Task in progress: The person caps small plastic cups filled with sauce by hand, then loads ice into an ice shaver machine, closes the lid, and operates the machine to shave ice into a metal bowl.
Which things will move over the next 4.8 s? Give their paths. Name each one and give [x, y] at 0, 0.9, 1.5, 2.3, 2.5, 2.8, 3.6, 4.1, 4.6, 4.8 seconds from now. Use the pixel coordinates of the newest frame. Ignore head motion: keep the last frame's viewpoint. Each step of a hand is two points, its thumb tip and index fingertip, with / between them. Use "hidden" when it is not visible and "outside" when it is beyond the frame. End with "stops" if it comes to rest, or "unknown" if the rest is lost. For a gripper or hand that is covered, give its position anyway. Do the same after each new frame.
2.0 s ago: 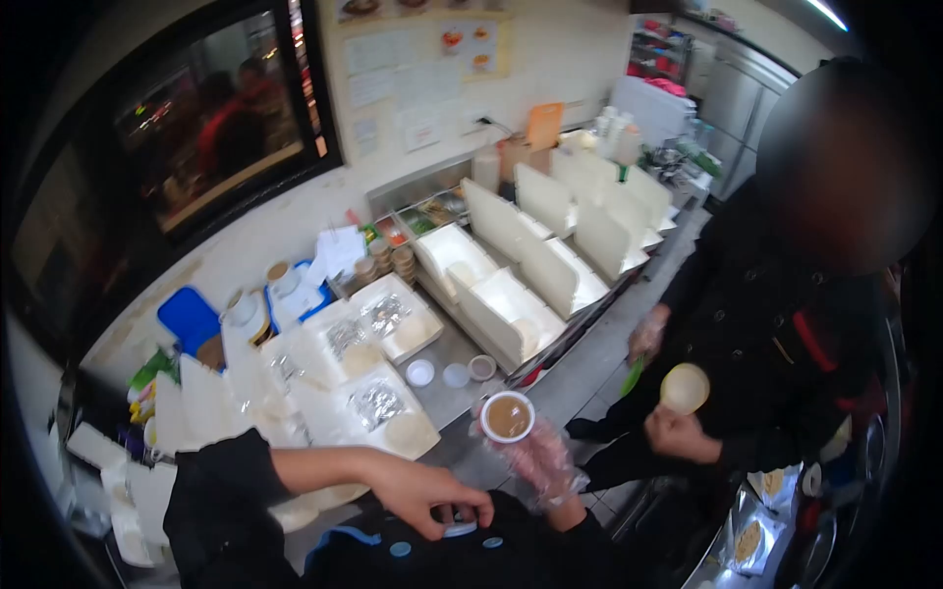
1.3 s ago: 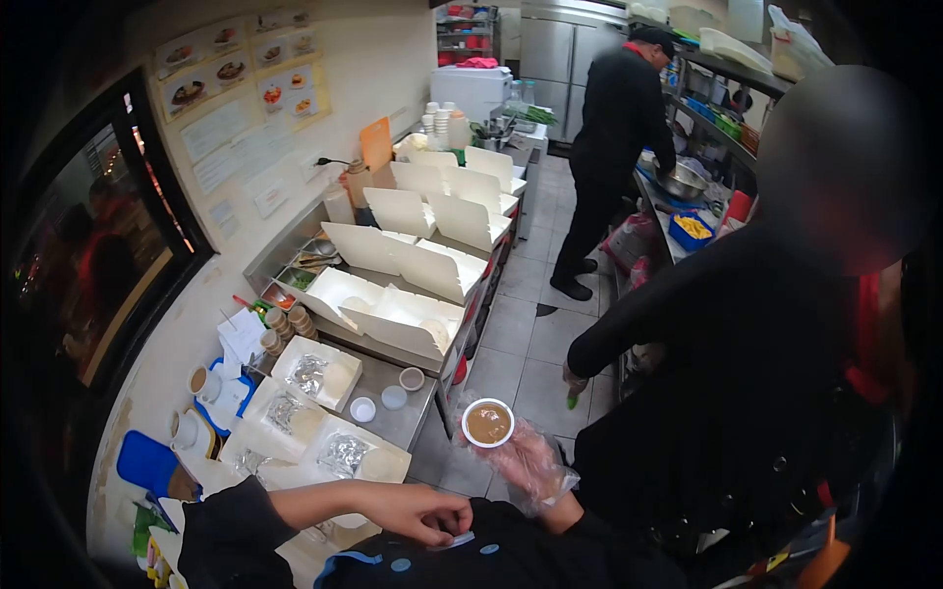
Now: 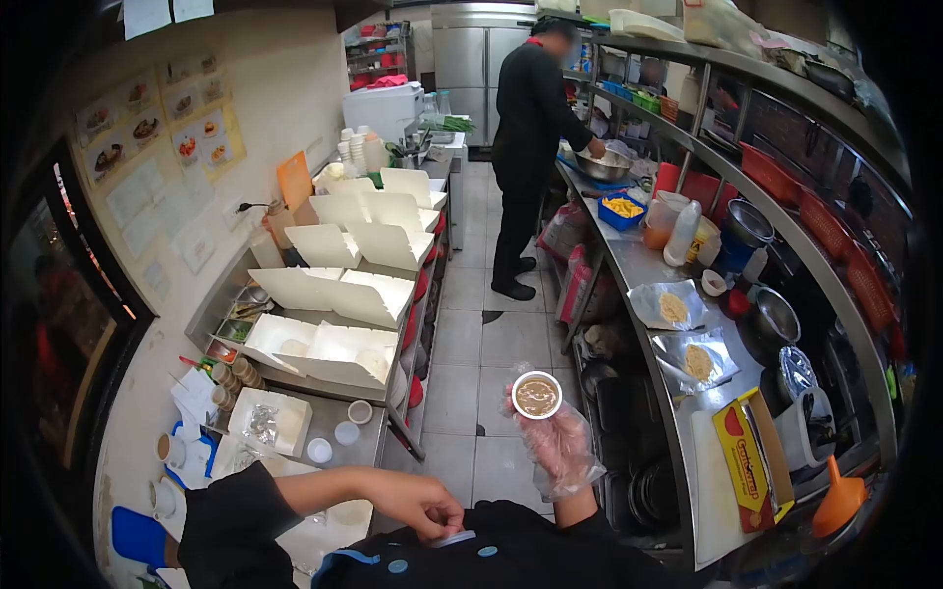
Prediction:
small white plastic sauce cup: [536, 396] [534, 360] [499, 364] [508, 362] [509, 362] [509, 363] [510, 361] [514, 358] [520, 365] [526, 366]
translucent plastic cup lid: [452, 539] [494, 492] [477, 503] [463, 492] [461, 497] [451, 511] [454, 506] [436, 504] [327, 420] [324, 420]
left hand: [438, 538]/[443, 539] [484, 494]/[487, 494] [466, 505]/[471, 507] [463, 484]/[475, 475] [473, 503]/[485, 489] [455, 513]/[462, 501] [456, 520]/[447, 509] [443, 509]/[447, 497] [319, 410]/[312, 414] [321, 414]/[319, 420]
right hand: [558, 402]/[524, 381] [555, 361]/[524, 350] [520, 364]/[490, 356] [530, 362]/[498, 358] [531, 361]/[500, 357] [531, 362]/[500, 359] [528, 365]/[501, 353] [530, 364]/[500, 353] [535, 373]/[506, 358] [541, 372]/[513, 362]

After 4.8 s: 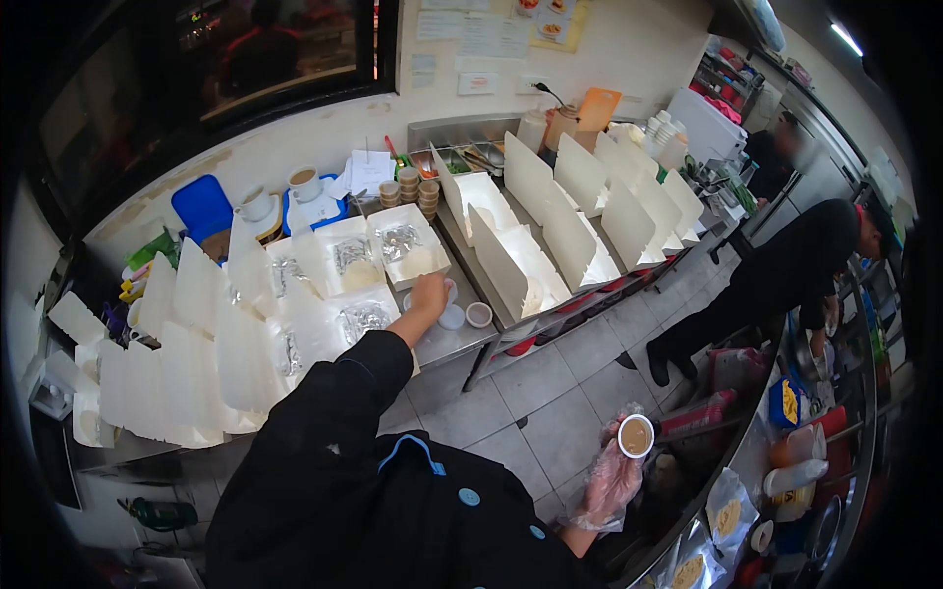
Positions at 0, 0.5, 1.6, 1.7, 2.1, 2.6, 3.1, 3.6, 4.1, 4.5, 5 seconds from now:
small white plastic sauce cup: [635, 436] [615, 415] [574, 413] [571, 410] [566, 421] [560, 408] [558, 406] [495, 351] [483, 308] stops
small white plastic sauce cup: [419, 304] [419, 304] [419, 304] [419, 304] [419, 304] [419, 304] [419, 304] [419, 304] [419, 304] [423, 305] [441, 285]
translucent plastic cup lid: [448, 290] [609, 395] [575, 409] [572, 407] [566, 417] [560, 406] [559, 404] [496, 350] [484, 306] stops
left hand: [452, 284]/[444, 286] [616, 387]/[625, 370] [585, 394]/[568, 396] [591, 383]/[565, 393] [590, 394]/[568, 404] [576, 380]/[556, 390] [562, 386]/[550, 399] [502, 344]/[494, 340] [477, 299]/[464, 294] [410, 321]/[427, 293] [434, 300]/[442, 271]
right hand: [638, 453]/[631, 421] [621, 429]/[613, 401] [589, 420]/[575, 414] [580, 418]/[568, 412] [589, 414]/[568, 420] [572, 412]/[563, 408] [560, 413]/[563, 401] [555, 419]/[547, 419] [565, 429]/[562, 429] stops

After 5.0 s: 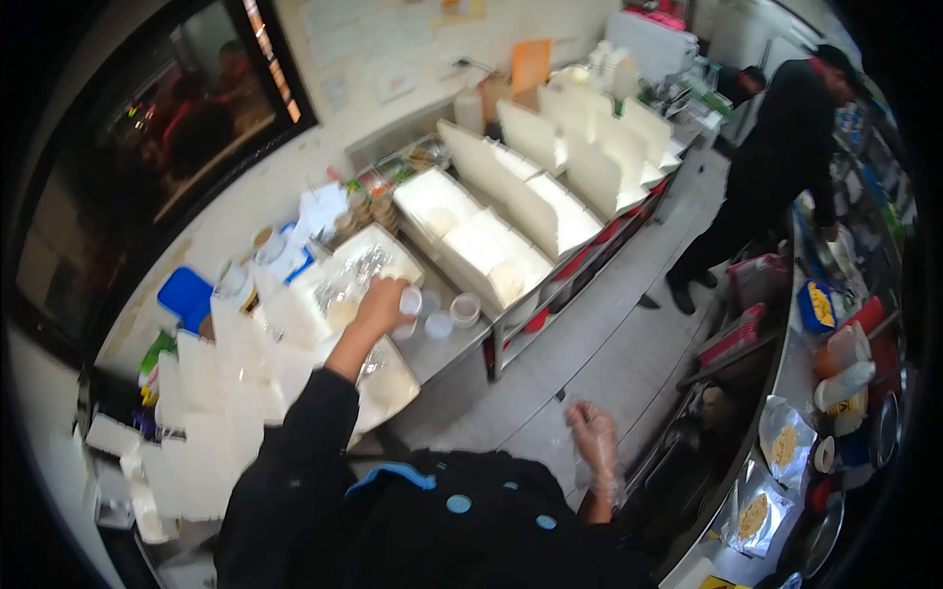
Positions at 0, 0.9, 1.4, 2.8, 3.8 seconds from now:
small white plastic sauce cup: [410, 302] [104, 498] [71, 385] [143, 330] [134, 320]
metal serving spoon: hidden hidden [194, 343] [143, 301] [137, 297]
left hand: [409, 319]/[408, 288] [128, 488]/[101, 501] [111, 373]/[91, 358] [174, 324]/[156, 310] [163, 311]/[148, 304]
right hand: [571, 412]/[575, 409] [231, 328]/[233, 318] [197, 323]/[201, 320] [164, 287]/[169, 288] [162, 294]/[166, 293]

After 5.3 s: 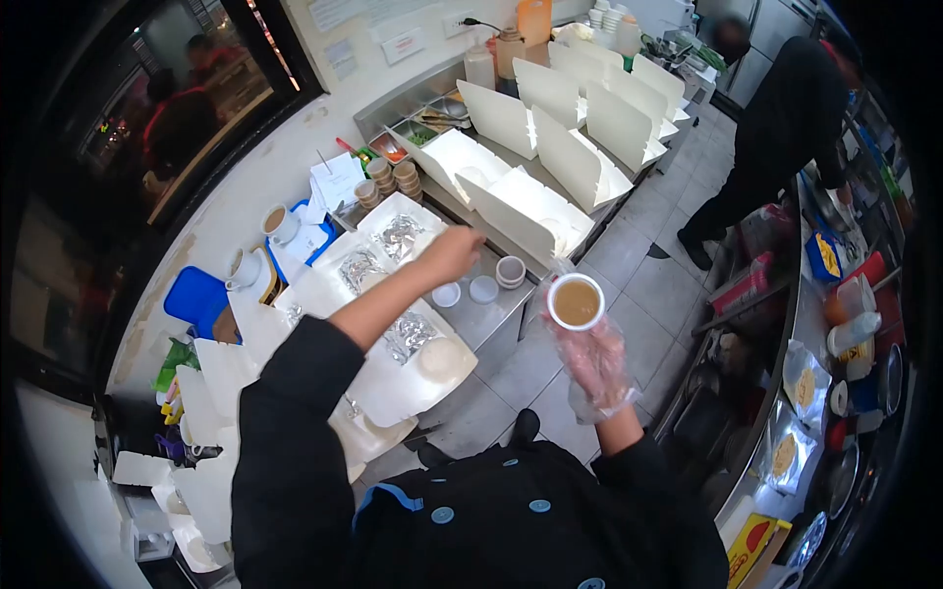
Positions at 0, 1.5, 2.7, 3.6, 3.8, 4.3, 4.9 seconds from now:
small white plastic sauce cup: [575, 302] [589, 324] [537, 368] [513, 270] stops
small white plastic sauce cup: [446, 294] [446, 294] [446, 294] [446, 294] [446, 294] [449, 293] [538, 333]
translucent plastic cup lid: hidden [591, 321] [534, 366] [512, 269] stops
left hand: [477, 257]/[482, 238] [591, 353]/[609, 301] [530, 332]/[522, 348] [507, 268]/[503, 267] [503, 262]/[494, 264] [450, 311]/[451, 280] [539, 354]/[541, 313]
right hand: [597, 318]/[565, 284] [613, 342]/[592, 327] [548, 344]/[536, 363] [564, 355]/[555, 355] [579, 357]/[571, 356] [584, 349]/[575, 347] [557, 336]/[554, 340]

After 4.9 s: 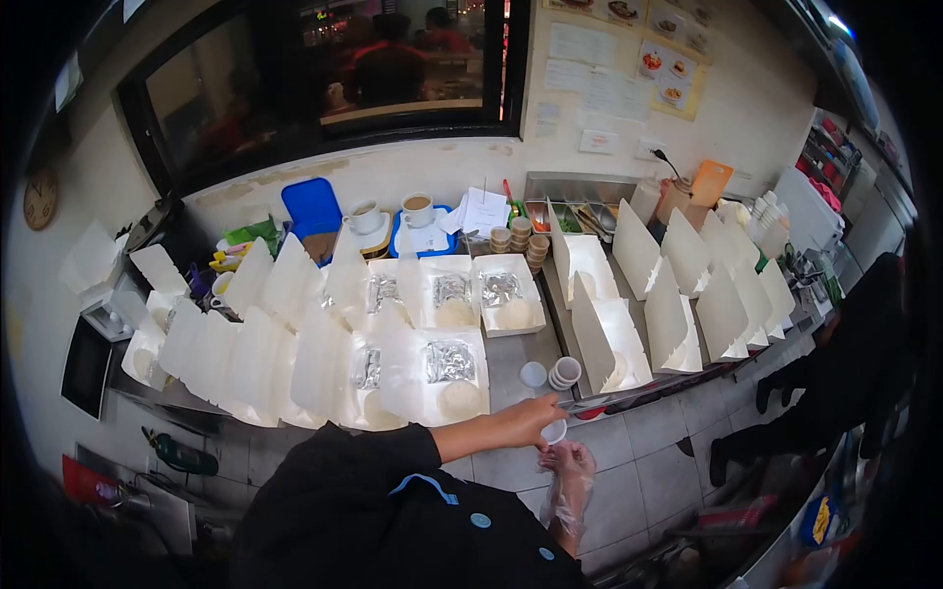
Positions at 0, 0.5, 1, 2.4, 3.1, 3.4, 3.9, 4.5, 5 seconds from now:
small white plastic sauce cup: [553, 430] [524, 354] [511, 331] [265, 189] [287, 206] [285, 200] [284, 197] [254, 190] [473, 319]
metal serving spoon: hidden hidden hidden [312, 247] [278, 186] [266, 182] [272, 181] [282, 244] hidden
left hand: [541, 446]/[566, 418] [516, 371]/[521, 349] [514, 354]/[526, 314] [265, 199]/[260, 179] [289, 215]/[274, 194] [288, 208]/[271, 189] [288, 203]/[272, 187] [253, 202]/[252, 181] [448, 353]/[485, 296]
right hand: [565, 442]/[560, 444] [558, 426]/[555, 428] [562, 420]/[558, 423] [315, 244]/[317, 245] [301, 184]/[306, 186] [287, 179]/[292, 181] [294, 190]/[295, 194] [291, 214]/[293, 213] [498, 343]/[495, 310]

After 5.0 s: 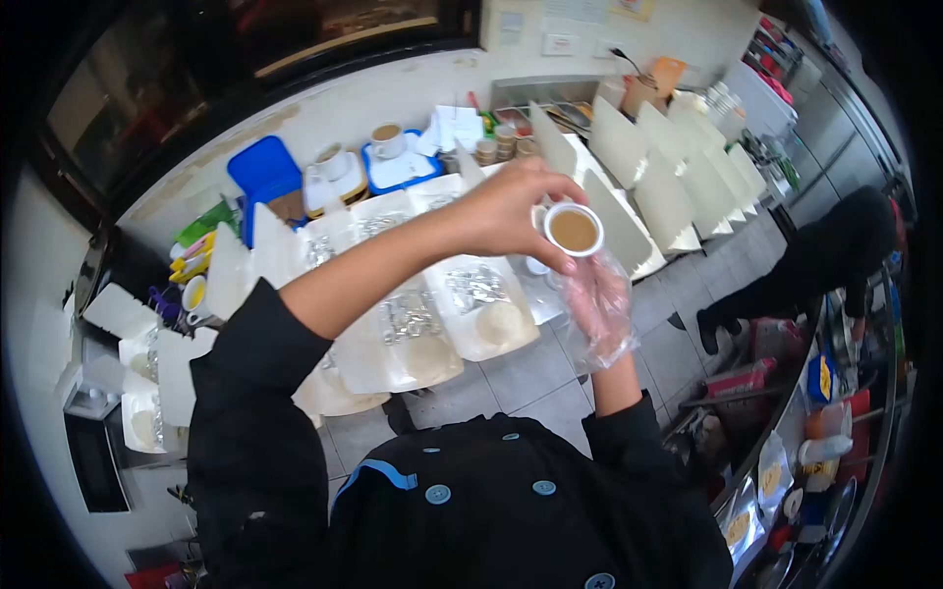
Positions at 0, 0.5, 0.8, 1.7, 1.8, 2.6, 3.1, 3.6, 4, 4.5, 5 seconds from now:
small white plastic sauce cup: [573, 230] [704, 346] [690, 350] [663, 319] [661, 320] [601, 348] [604, 303] [666, 211] [661, 207] [696, 235] [716, 263]
translucent plastic cup lid: [564, 279] [564, 279] [566, 285] [673, 316] [666, 318] [603, 345] [606, 300] [674, 205] [667, 198] [704, 226] [726, 255]
left hand: [566, 271]/[580, 203] [554, 284]/[562, 272] [556, 295]/[566, 276] [657, 339]/[677, 303] [651, 340]/[672, 304] [611, 316]/[590, 331] [601, 270]/[594, 283] [671, 218]/[658, 178] [655, 196]/[653, 171] [704, 242]/[694, 193] [721, 272]/[720, 224]
right hand: [595, 249]/[577, 217] [710, 363]/[703, 338] [697, 366]/[686, 343] [674, 335]/[660, 319] [678, 334]/[664, 322] [622, 338]/[603, 350] [623, 313]/[631, 290] [670, 232]/[685, 202] [652, 224]/[678, 187] [695, 242]/[715, 199] [712, 278]/[729, 235]

